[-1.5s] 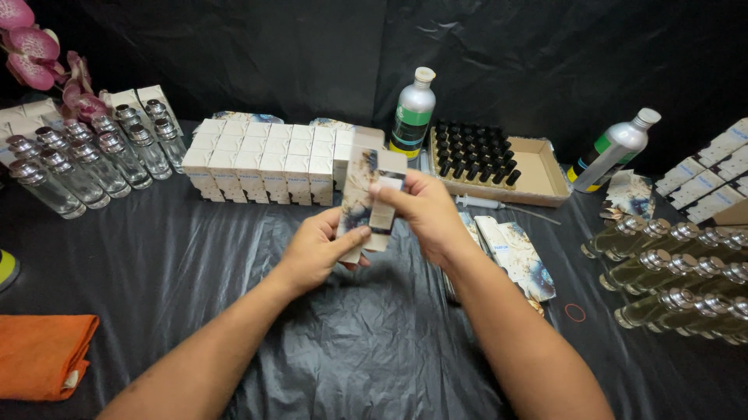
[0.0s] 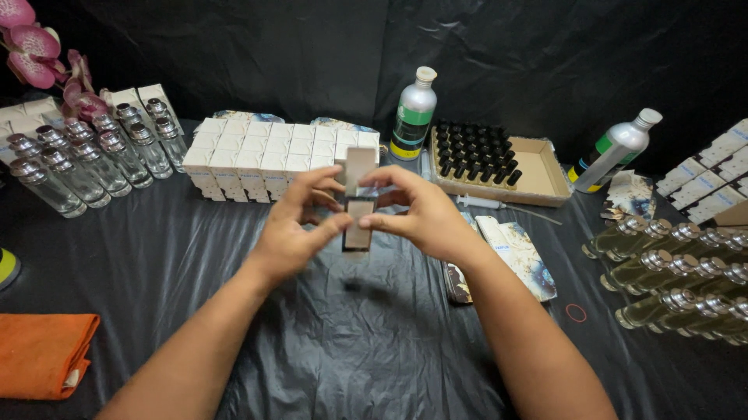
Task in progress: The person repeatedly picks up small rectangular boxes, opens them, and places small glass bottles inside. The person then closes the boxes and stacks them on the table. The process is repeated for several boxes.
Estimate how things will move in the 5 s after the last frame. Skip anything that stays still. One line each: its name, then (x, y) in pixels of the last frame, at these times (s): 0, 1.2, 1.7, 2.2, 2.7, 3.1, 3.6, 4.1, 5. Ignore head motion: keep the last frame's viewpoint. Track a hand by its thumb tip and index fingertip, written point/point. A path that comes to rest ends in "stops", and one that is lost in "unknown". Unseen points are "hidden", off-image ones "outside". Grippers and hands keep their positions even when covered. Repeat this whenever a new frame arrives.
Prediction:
white and blue marbled perfume box: (359, 210) (374, 246) (375, 242) (375, 243) (373, 243) (368, 233) (361, 228) (350, 216) (369, 190)
left hand: (350, 220)/(335, 169) (373, 258)/(371, 209) (375, 259)/(374, 209) (375, 259)/(374, 209) (373, 258)/(372, 206) (368, 251)/(362, 199) (357, 239)/(339, 188) (351, 224)/(340, 174) (327, 197)/(317, 181)
right hand: (360, 223)/(361, 179) (371, 186)/(372, 175) (370, 190)/(372, 179) (368, 188)/(370, 177) (377, 182)/(373, 173) (388, 168)/(369, 161) (371, 181)/(358, 177) (358, 202)/(363, 159) (377, 200)/(385, 150)

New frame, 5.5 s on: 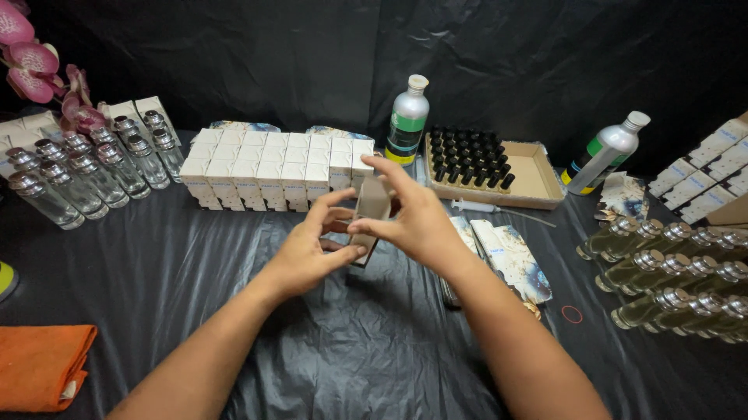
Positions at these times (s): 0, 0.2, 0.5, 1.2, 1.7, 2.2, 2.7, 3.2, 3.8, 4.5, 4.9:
white and blue marbled perfume box: (368, 224) (364, 224) (354, 215) (357, 228) (366, 239) (369, 242) (370, 244) (367, 241) (354, 235) (350, 222) (354, 220)
left hand: (362, 252)/(352, 192) (364, 252)/(349, 187) (357, 239)/(334, 178) (364, 245)/(358, 194) (364, 255)/(362, 208) (370, 258)/(369, 211) (370, 260)/(371, 213) (368, 256)/(367, 210) (361, 248)/(359, 196) (350, 239)/(329, 174) (353, 239)/(346, 196)
right hand: (348, 227)/(361, 152) (347, 229)/(366, 154) (352, 216)/(372, 173) (362, 220)/(362, 200) (366, 195)/(362, 180) (367, 191)/(365, 180) (365, 194)/(367, 183) (377, 182)/(367, 174) (353, 218)/(355, 171) (359, 203)/(358, 164) (422, 162)/(429, 131)

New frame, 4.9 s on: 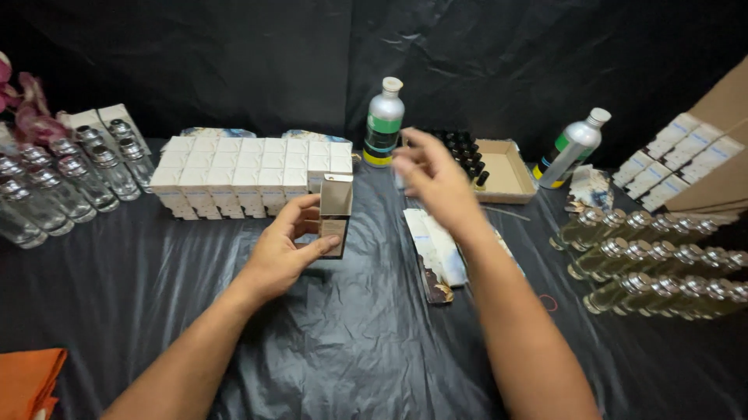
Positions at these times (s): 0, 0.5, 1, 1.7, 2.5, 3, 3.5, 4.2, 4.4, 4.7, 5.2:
white and blue marbled perfume box: (334, 222) (338, 225) (338, 225) (339, 224) (332, 225) (332, 228) (334, 231) (332, 231) (324, 219) (319, 211) (322, 233)
small black-capped glass bottle: (480, 180) (487, 176) (467, 135) (342, 190) hidden hidden hidden hidden hidden hidden hidden
left hand: (334, 241)/(325, 199) (340, 242)/(329, 202) (337, 245)/(325, 202) (340, 243)/(330, 200) (332, 236)/(309, 176) (335, 237)/(325, 190) (335, 241)/(323, 195) (330, 238)/(307, 196) (328, 229)/(302, 184) (323, 221)/(294, 176) (322, 250)/(319, 214)
right hand: (399, 161)/(404, 131) (476, 178)/(485, 166) (469, 128)/(477, 110) (349, 188)/(353, 166) (332, 212)/(331, 193) (335, 214)/(344, 184) (344, 194)/(338, 173) (335, 214)/(328, 200) (321, 229)/(325, 178) (307, 242)/(333, 199) (342, 244)/(316, 229)

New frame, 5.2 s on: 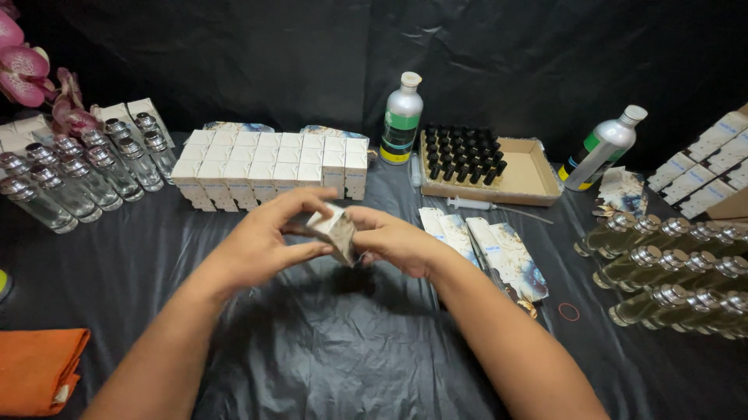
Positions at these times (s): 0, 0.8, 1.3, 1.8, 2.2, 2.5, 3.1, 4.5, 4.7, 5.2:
white and blue marbled perfume box: (334, 232) (349, 194) (330, 187) stops
left hand: (332, 249)/(330, 214) (336, 205)/(342, 185) (311, 225)/(304, 224) (309, 236)/(302, 235) stops
right hand: (354, 244)/(328, 228) (378, 226)/(371, 198) (356, 237)/(342, 213) (344, 240)/(335, 212) (340, 244)/(334, 214) (338, 242)/(334, 215) (336, 242)/(334, 214) (347, 239)/(341, 215) (395, 215)/(391, 195) (428, 241)/(428, 210)

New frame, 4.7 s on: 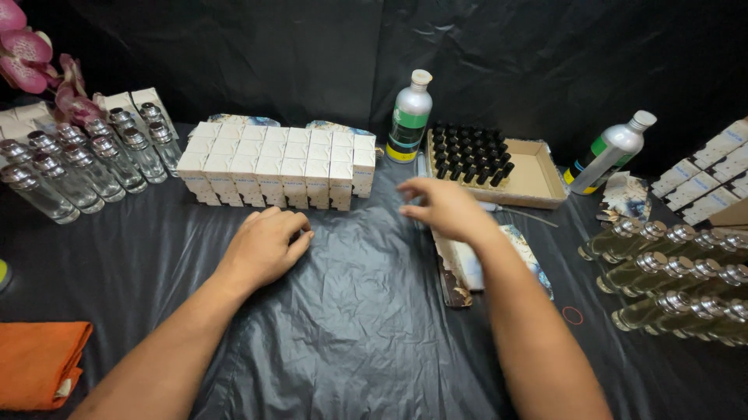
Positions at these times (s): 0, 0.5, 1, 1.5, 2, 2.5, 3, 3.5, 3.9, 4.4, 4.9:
dark blue and gold marbled perfume box: (457, 260) (457, 260) (457, 260) (457, 260) (455, 252) (476, 219) (409, 213) (392, 217) (375, 218) (381, 217) (359, 209)
left hand: (310, 234)/(306, 233) (310, 234)/(307, 234) (312, 236)/(309, 235) (312, 236)/(309, 234) (311, 235)/(309, 234) (311, 234)/(308, 231) (378, 219)/(372, 190) (354, 211)/(361, 190) (377, 248)/(354, 186) (375, 256)/(355, 185) (363, 232)/(347, 206)
right hand: (403, 213)/(399, 192) (434, 240)/(434, 208) (437, 238)/(430, 203) (435, 240)/(422, 206) (420, 234)/(431, 210) (473, 196)/(466, 180) (412, 175)/(419, 161) (407, 174)/(407, 166) (402, 192)/(399, 199) (407, 186)/(402, 189) (358, 198)/(396, 152)

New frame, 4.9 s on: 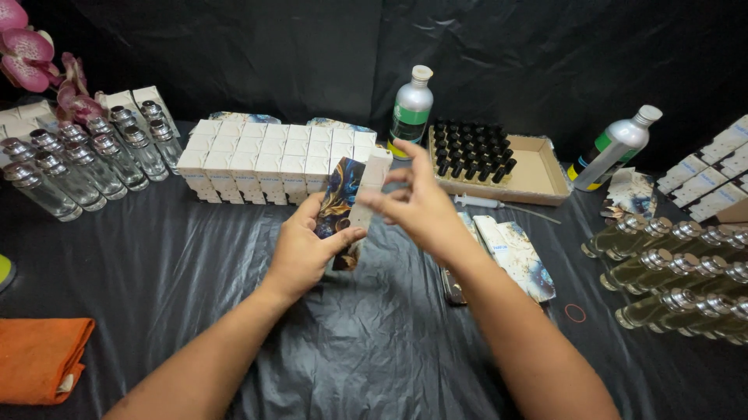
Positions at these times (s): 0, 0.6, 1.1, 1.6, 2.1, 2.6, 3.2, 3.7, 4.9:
dark blue and gold marbled perfume box: (353, 204) (364, 189) (376, 199) (367, 193) (364, 192) (378, 202) (367, 211) (365, 211) (356, 228)
left hand: (362, 228)/(346, 203) (365, 228)/(362, 224) (375, 237)/(374, 233) (371, 234)/(367, 231) (370, 234)/(366, 229) (375, 242)/(371, 236) (325, 203)/(331, 195) (327, 200)/(321, 171) (358, 235)/(355, 189)
right hand: (356, 194)/(395, 148) (349, 219)/(354, 199) (366, 191)/(368, 182) (355, 204)/(357, 190) (354, 218)/(358, 208) (373, 179)/(377, 173) (452, 128)/(378, 182) (351, 249)/(359, 166) (366, 231)/(368, 209)

